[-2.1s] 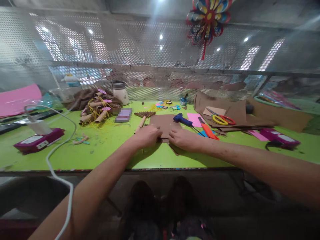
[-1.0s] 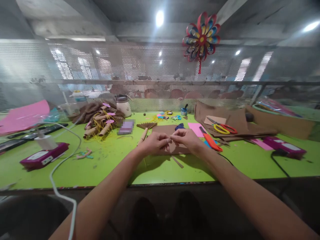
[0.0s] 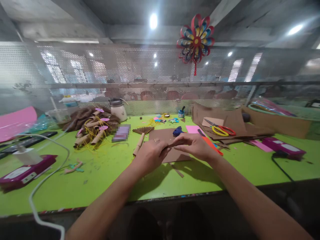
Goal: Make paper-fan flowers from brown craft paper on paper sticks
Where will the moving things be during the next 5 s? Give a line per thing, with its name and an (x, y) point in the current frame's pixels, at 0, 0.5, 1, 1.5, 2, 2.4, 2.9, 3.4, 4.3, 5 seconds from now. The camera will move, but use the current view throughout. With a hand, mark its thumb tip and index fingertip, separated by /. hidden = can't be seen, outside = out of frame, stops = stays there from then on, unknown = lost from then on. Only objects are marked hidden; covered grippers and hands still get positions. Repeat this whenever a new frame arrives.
pleated brown paper strip: (171, 145) (174, 145) (175, 144) (176, 145) (173, 147) (177, 143) (176, 142) (173, 147) (170, 146) (171, 145)
left hand: (168, 148)/(166, 150) (169, 149)/(168, 149) (169, 149)/(169, 148) (169, 149)/(166, 151) (172, 151)/(169, 150) (172, 148)/(169, 160) (173, 147)/(171, 160) (170, 145)/(177, 162) (172, 147)/(172, 152) (170, 148)/(173, 147)
right hand: (175, 149)/(173, 145) (174, 150)/(172, 142) (174, 149)/(172, 143) (173, 148)/(171, 146) (177, 141)/(174, 142) (176, 147)/(173, 140) (177, 146)/(173, 138) (178, 144)/(178, 144) (174, 147)/(174, 146) (176, 143)/(177, 145)

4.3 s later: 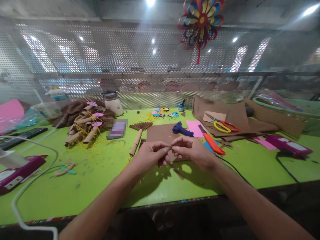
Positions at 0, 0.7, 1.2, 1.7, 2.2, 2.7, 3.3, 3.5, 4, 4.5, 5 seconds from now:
left hand: (172, 149)/(171, 154) (170, 150)/(173, 148) (170, 150)/(173, 148) (174, 151)/(169, 151) (172, 154)/(170, 153) (167, 155)/(170, 150) (170, 151)/(165, 150) (172, 153)/(168, 149) (164, 143)/(171, 148) (168, 153)/(167, 148) (168, 151)/(166, 146)
right hand: (174, 149)/(173, 147) (176, 145)/(177, 146) (178, 143)/(175, 144) (170, 151)/(170, 150) (171, 152)/(172, 153) (175, 146)/(171, 143) (172, 147)/(169, 144) (171, 150)/(170, 147) (173, 149)/(171, 145) (176, 152)/(170, 139) (177, 146)/(173, 139)

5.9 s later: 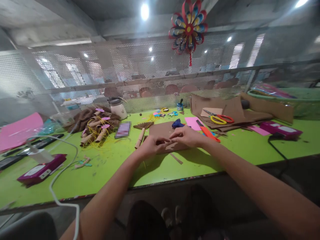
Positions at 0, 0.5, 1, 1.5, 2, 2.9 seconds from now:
pleated brown paper strip: (169, 143) (168, 140) (159, 134) (164, 141) (170, 150) (169, 148)
left hand: (167, 145)/(170, 143) (164, 143)/(167, 143) (161, 135)/(160, 142) (163, 144)/(162, 150) (166, 148)/(168, 149) (169, 148)/(170, 151)
right hand: (173, 140)/(169, 142) (172, 139)/(174, 141) (163, 142)/(163, 144) (167, 137)/(163, 136) (172, 147)/(175, 150) (173, 148)/(172, 151)

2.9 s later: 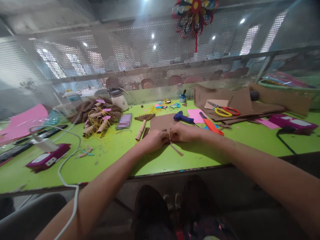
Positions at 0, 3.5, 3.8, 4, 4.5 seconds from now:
left hand: (169, 140)/(170, 143) (167, 139)/(167, 141) (167, 140)/(167, 141) (165, 139)/(166, 141) (162, 140)/(163, 142)

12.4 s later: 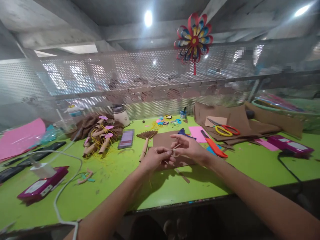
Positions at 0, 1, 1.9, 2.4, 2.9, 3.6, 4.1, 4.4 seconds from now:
pleated brown paper strip: (174, 149) (177, 155) (177, 157) (174, 154) (176, 154) (177, 151) (178, 155) (176, 156)
right hand: (175, 151)/(171, 138) (179, 148)/(178, 146) (176, 149)/(178, 150) (177, 148)/(177, 149) (176, 150)/(177, 148) (180, 144)/(182, 145) (177, 151)/(179, 151) (177, 150)/(179, 151)

